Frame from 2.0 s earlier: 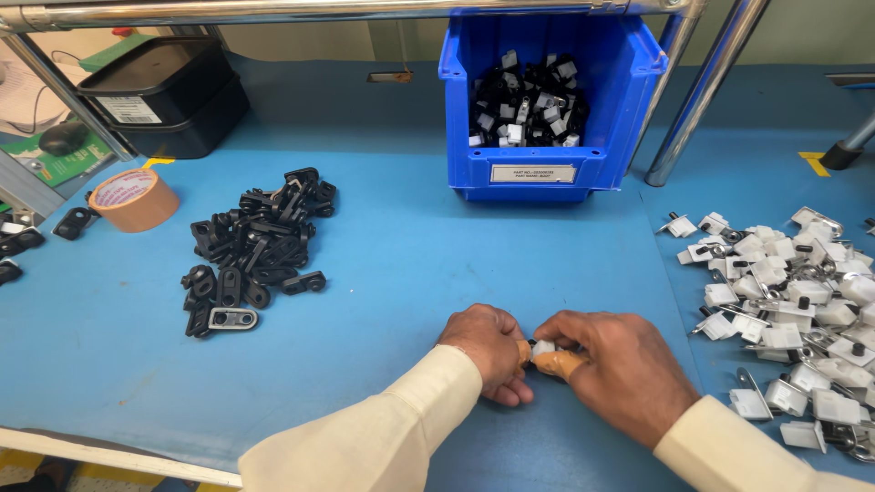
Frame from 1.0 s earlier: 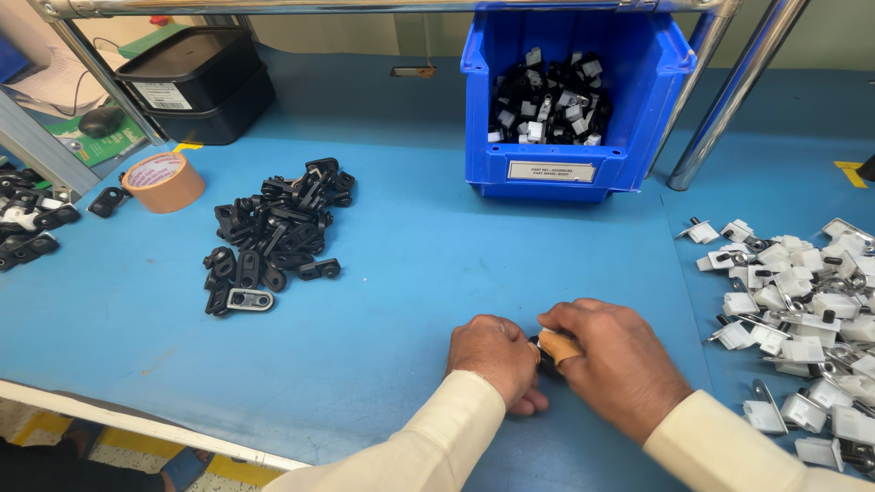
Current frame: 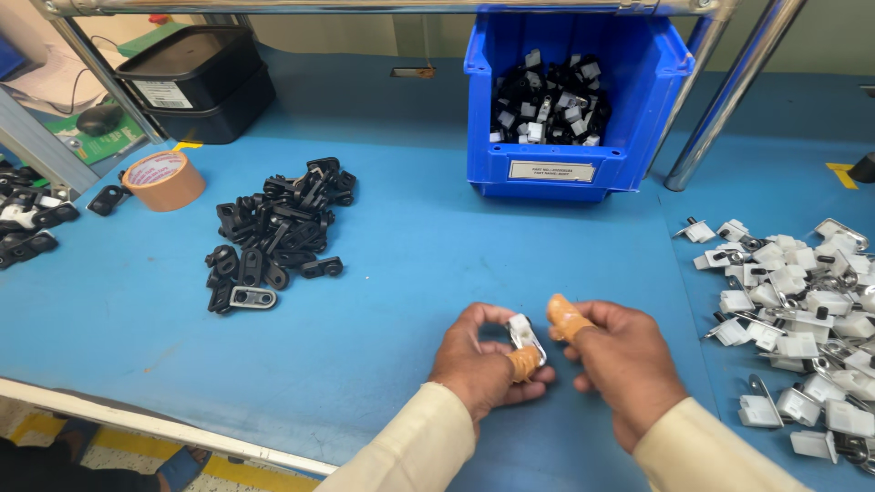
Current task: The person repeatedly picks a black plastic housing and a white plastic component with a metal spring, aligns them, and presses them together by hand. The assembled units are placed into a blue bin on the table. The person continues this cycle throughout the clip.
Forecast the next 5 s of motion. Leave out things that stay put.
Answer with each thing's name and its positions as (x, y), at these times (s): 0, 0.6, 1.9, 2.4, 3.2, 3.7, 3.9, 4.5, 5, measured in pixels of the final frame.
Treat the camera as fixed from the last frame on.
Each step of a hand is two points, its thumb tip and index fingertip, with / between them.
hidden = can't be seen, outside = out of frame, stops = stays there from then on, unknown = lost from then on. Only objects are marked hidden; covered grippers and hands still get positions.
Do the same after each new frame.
black plastic housing: (524, 343) (525, 337) (529, 336) (536, 354) (552, 342) (559, 354) (557, 340) (550, 362) (544, 359)
white plastic component with metal spring: (522, 332) (527, 342) (533, 341) (547, 368) (548, 343) (553, 344) (553, 345) (556, 369) (547, 367)
left hand: (534, 355)/(516, 325) (526, 368)/(518, 328) (538, 362)/(524, 336) (544, 362)/(540, 347) (540, 359)/(547, 352) (544, 368)/(552, 348) (550, 360)/(553, 343) (562, 394)/(546, 358) (539, 388)/(543, 350)
right hand: (555, 317)/(545, 325) (570, 349)/(556, 339) (580, 359)/(559, 344) (567, 347)/(551, 343) (596, 312)/(581, 318) (589, 345)/(576, 337) (596, 339)/(582, 339) (577, 350)/(573, 352) (576, 371)/(568, 369)

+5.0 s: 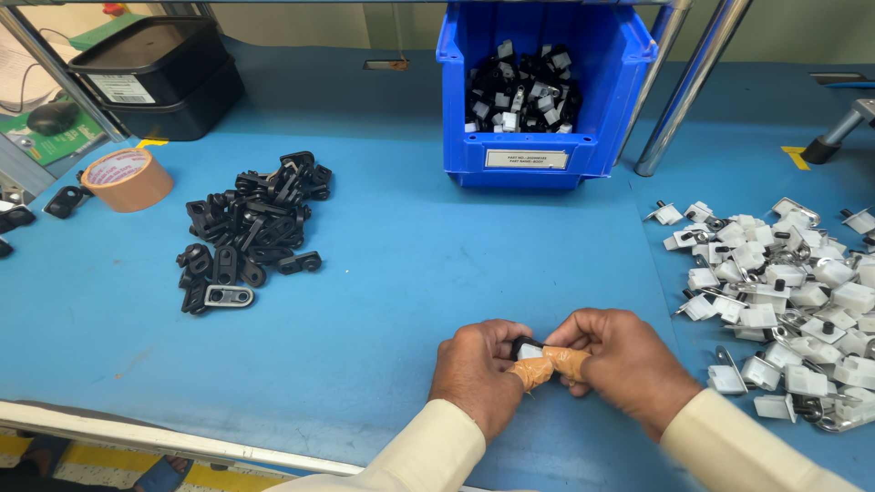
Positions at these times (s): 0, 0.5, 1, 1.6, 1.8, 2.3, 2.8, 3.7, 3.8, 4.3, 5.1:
black plastic housing: (526, 346) (523, 347) (523, 344) (532, 341) (533, 340) (535, 341) (539, 338) (547, 347) (547, 345) (557, 334) (549, 326)
white plastic component with metal spring: (529, 353) (526, 354) (528, 349) (533, 346) (535, 345) (540, 346) (550, 344) (552, 353) (552, 349) (564, 337) (553, 324)
left hand: (522, 373)/(525, 336) (517, 375)/(526, 334) (516, 367)/(528, 330) (541, 365)/(529, 340) (542, 370)/(532, 343) (539, 372)/(530, 337) (534, 341)/(528, 336) (550, 370)/(542, 358) (555, 362)/(543, 356) (554, 341)/(537, 345) (530, 352)/(538, 338)
right hand: (557, 355)/(550, 353) (554, 362)/(550, 357) (546, 342)/(542, 350) (568, 364)/(555, 339) (567, 355)/(556, 345) (558, 345)/(548, 339) (580, 343)/(562, 326) (576, 338)/(569, 340) (579, 330)/(570, 334) (596, 330)/(579, 338) (584, 335)/(567, 322)

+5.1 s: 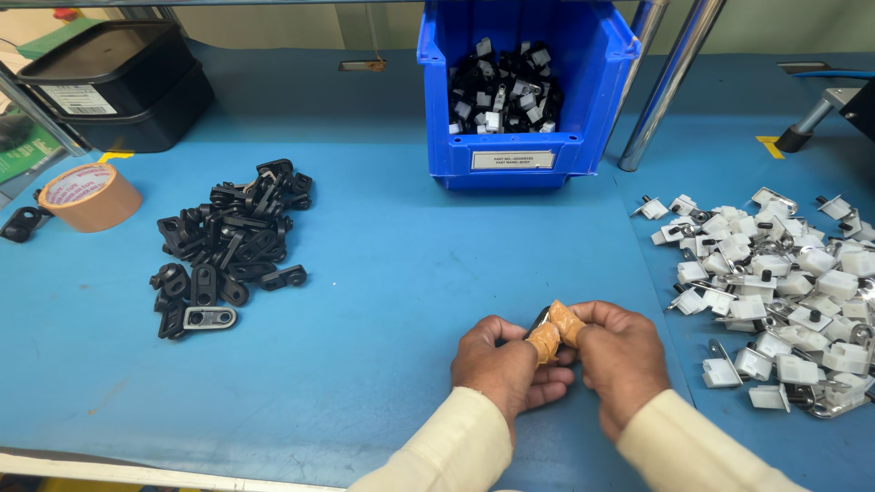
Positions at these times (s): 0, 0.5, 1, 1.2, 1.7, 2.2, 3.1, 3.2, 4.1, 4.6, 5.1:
black plastic housing: (541, 325) (547, 315) (547, 312) (550, 310) (560, 322) (553, 334) hidden hidden hidden hidden hidden
pile of black plastic housings: (228, 243) (228, 243) (228, 243) (228, 243) (228, 243) (228, 243) (228, 243) (228, 243) (293, 279) (301, 285) (327, 296)
left hand: (525, 353)/(531, 338) (524, 350)/(532, 339) (519, 336)/(538, 332) (524, 337)/(536, 331) (528, 342)/(541, 333) (543, 347)/(544, 330) (178, 190)/(176, 182) (223, 162)/(217, 148) (322, 209)/(310, 183) (290, 231)/(292, 213) (296, 201)/(322, 196)
right hand: (576, 332)/(559, 319) (578, 349)/(566, 317) (590, 348)/(573, 333) (579, 335)/(563, 325) (581, 320)/(565, 300) (585, 321)/(569, 313) (592, 399)/(561, 347) (581, 390)/(564, 355) (417, 389)/(432, 286) (381, 283)/(384, 224) (456, 316)/(450, 273)

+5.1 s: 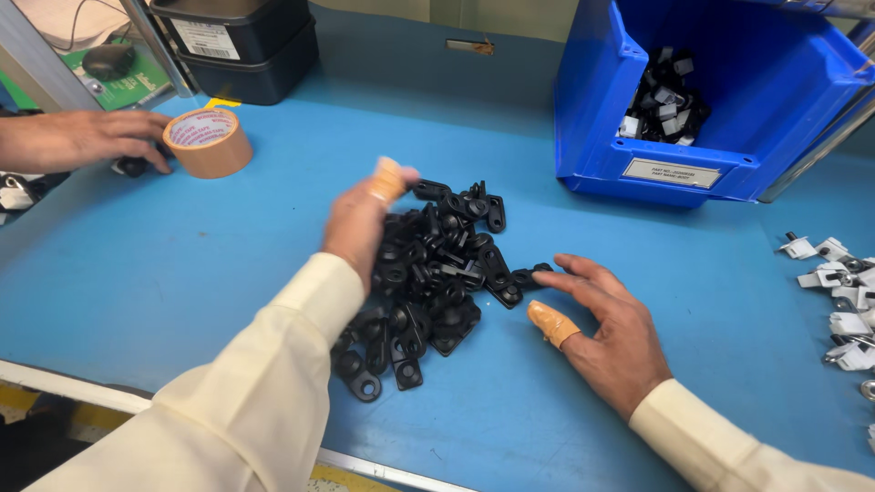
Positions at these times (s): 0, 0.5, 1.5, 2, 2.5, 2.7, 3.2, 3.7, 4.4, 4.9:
pile of black plastic housings: (427, 280) (445, 280) (479, 286) (450, 290) stops
black plastic housing: hidden hidden (583, 345) (572, 339) (561, 334) (560, 339) (555, 353) (551, 358) (567, 378) (620, 375)
white plastic component with metal spring: hidden hidden hidden hidden (826, 432) (817, 435) (711, 338) (705, 360) (708, 344) (665, 347)
black plastic housing: hidden hidden (586, 254) (587, 274) (571, 292) stops
left hand: (387, 175)/(407, 174) (396, 327)/(339, 276) (385, 308)/(374, 263) (584, 352)/(573, 314) (560, 334)/(566, 327) (566, 347)/(569, 331) (555, 345)/(553, 329) (559, 346)/(536, 341) (573, 364)/(556, 366) (617, 360)/(606, 354)
right hand: (540, 321)/(538, 275) (425, 189)/(415, 153) (656, 205)/(641, 204) (590, 285)/(586, 260) (831, 414)/(839, 374) (817, 419)/(825, 405) (735, 345)/(713, 321) (689, 380)/(687, 337) (681, 349)/(694, 318) (645, 362)/(646, 332)

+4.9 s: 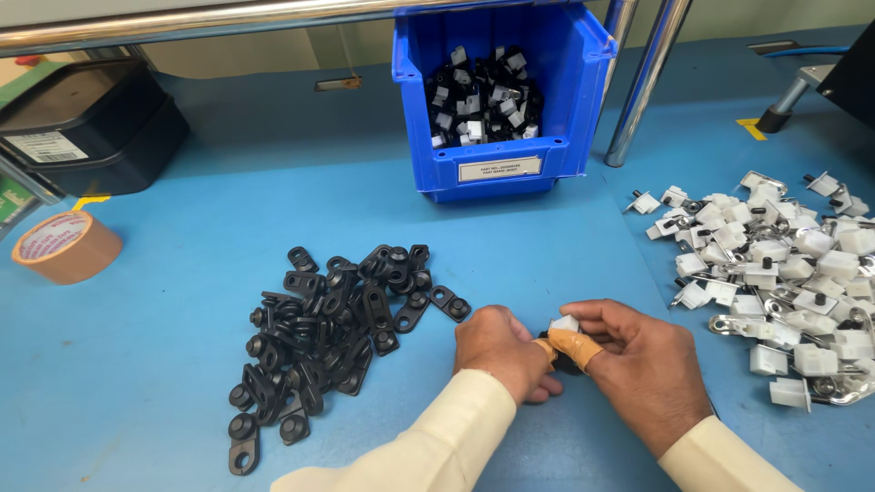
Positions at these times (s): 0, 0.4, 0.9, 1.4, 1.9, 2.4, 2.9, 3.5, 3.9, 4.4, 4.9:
black plastic housing: (561, 358) (550, 353) (538, 348) (538, 338) (549, 351) (541, 340) (534, 344) (550, 335) (545, 334) (540, 331) (549, 344)
white plastic component with metal spring: (565, 327) (560, 335) (553, 340) (552, 327) (547, 327) (547, 322) (533, 333) (549, 329) (545, 339) (540, 334) (548, 347)
left hand: (540, 348)/(528, 344) (525, 354)/(535, 369) (522, 338)/(534, 349) (533, 366)/(535, 363) (522, 343)/(534, 342) (553, 354)/(545, 362) (543, 360)/(527, 328) (558, 361)/(549, 315) (555, 364)/(547, 326) (549, 357)/(532, 323) (544, 371)/(532, 343)
right hand: (568, 342)/(565, 311) (568, 356)/(565, 316) (562, 352)/(551, 320) (579, 343)/(548, 317) (557, 332)/(544, 312) (553, 326)/(551, 317) (557, 317)/(557, 337) (577, 331)/(574, 338) (591, 352)/(572, 327) (590, 367)/(565, 350) (589, 351)/(570, 345)

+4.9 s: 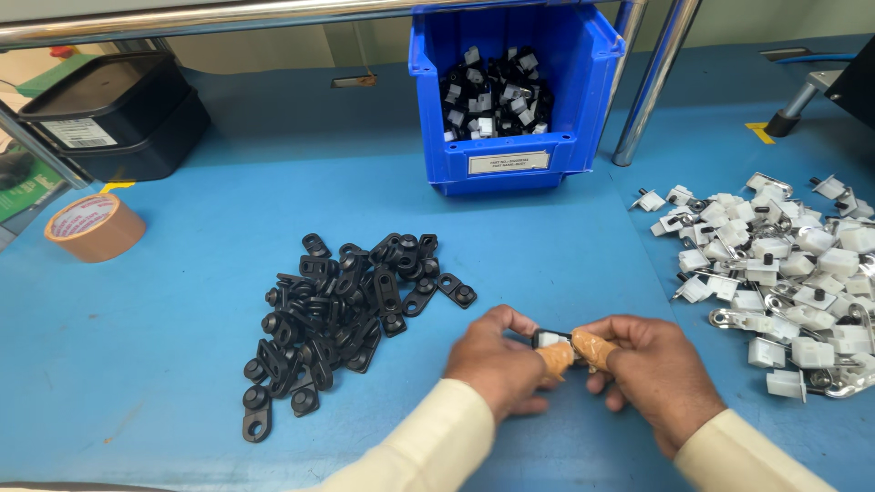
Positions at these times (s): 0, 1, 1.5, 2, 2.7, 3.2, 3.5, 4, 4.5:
black plastic housing: (552, 340) (554, 316) (550, 320) (559, 328) (563, 332) (566, 334) (560, 334) (478, 104) hidden
white plastic component with metal spring: (551, 342) (553, 309) (544, 315) (559, 331) (565, 332) (568, 335) (562, 333) (475, 101) hidden
black plastic housing: (455, 290) (455, 290) (455, 290) (455, 290) (455, 290) (455, 290) (455, 290) (455, 290) (473, 287)
left hand: (546, 364)/(535, 337) (537, 356)/(550, 319) (548, 332)/(555, 329) (568, 349)/(555, 345) (571, 350)/(565, 356) (564, 362)/(551, 342) (559, 382)/(546, 333) (480, 320)/(479, 307) (458, 301)/(460, 285)
right hand: (591, 347)/(573, 341) (584, 326)/(574, 329) (583, 302)/(568, 324) (576, 299)/(567, 322) (572, 302)/(564, 314) (576, 320)/(559, 317) (583, 312)/(567, 313) (580, 153)/(572, 146) (682, 298)/(680, 264)

